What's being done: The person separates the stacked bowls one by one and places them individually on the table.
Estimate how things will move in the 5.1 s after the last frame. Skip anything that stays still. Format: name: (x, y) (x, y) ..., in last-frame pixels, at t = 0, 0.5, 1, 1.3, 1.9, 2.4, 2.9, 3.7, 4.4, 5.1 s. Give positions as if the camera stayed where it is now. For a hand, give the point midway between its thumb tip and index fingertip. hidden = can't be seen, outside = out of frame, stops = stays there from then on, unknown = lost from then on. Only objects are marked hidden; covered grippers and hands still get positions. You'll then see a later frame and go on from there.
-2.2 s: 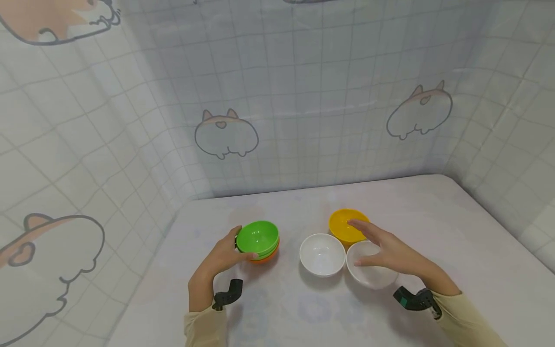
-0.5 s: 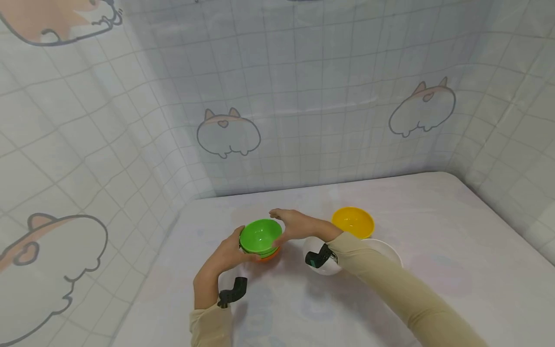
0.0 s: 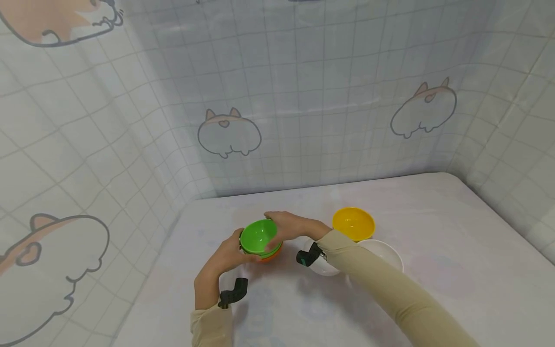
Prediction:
green plastic bowl: (260, 236) (259, 237) (258, 235) (258, 234) (271, 225) (295, 227) (322, 224) (345, 217) (374, 210) (390, 217)
right hand: (255, 235) (252, 242) (252, 241) (252, 238) (267, 232) (292, 227) (319, 222) (343, 216) (372, 210) (392, 219)

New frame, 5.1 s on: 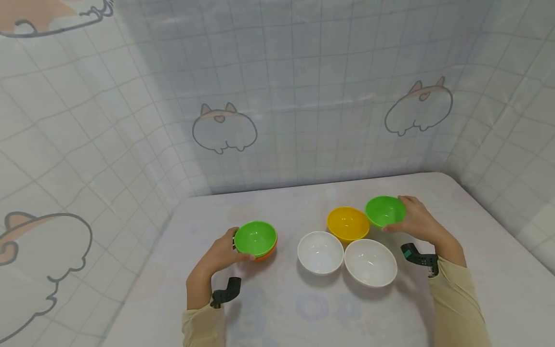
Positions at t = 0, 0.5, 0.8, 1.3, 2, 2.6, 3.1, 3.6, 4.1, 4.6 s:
green plastic bowl: (385, 212) (388, 215) (387, 218) (388, 219) (391, 214) (396, 223) stops
right hand: (385, 213) (388, 217) (388, 220) (388, 223) (388, 216) (367, 207) (332, 215) (293, 220) (271, 227) (260, 236)

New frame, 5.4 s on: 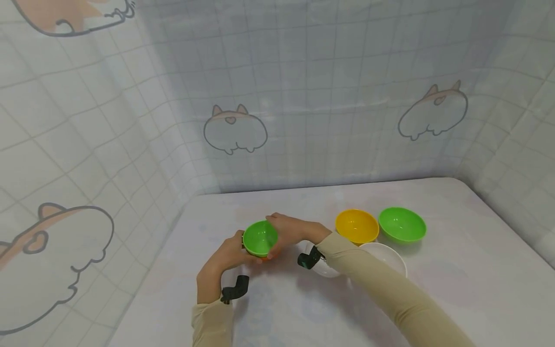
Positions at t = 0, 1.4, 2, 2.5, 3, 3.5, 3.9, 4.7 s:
green plastic bowl: hidden (292, 230) (322, 238) (349, 243) (375, 238) (404, 236) (428, 245) (435, 264)

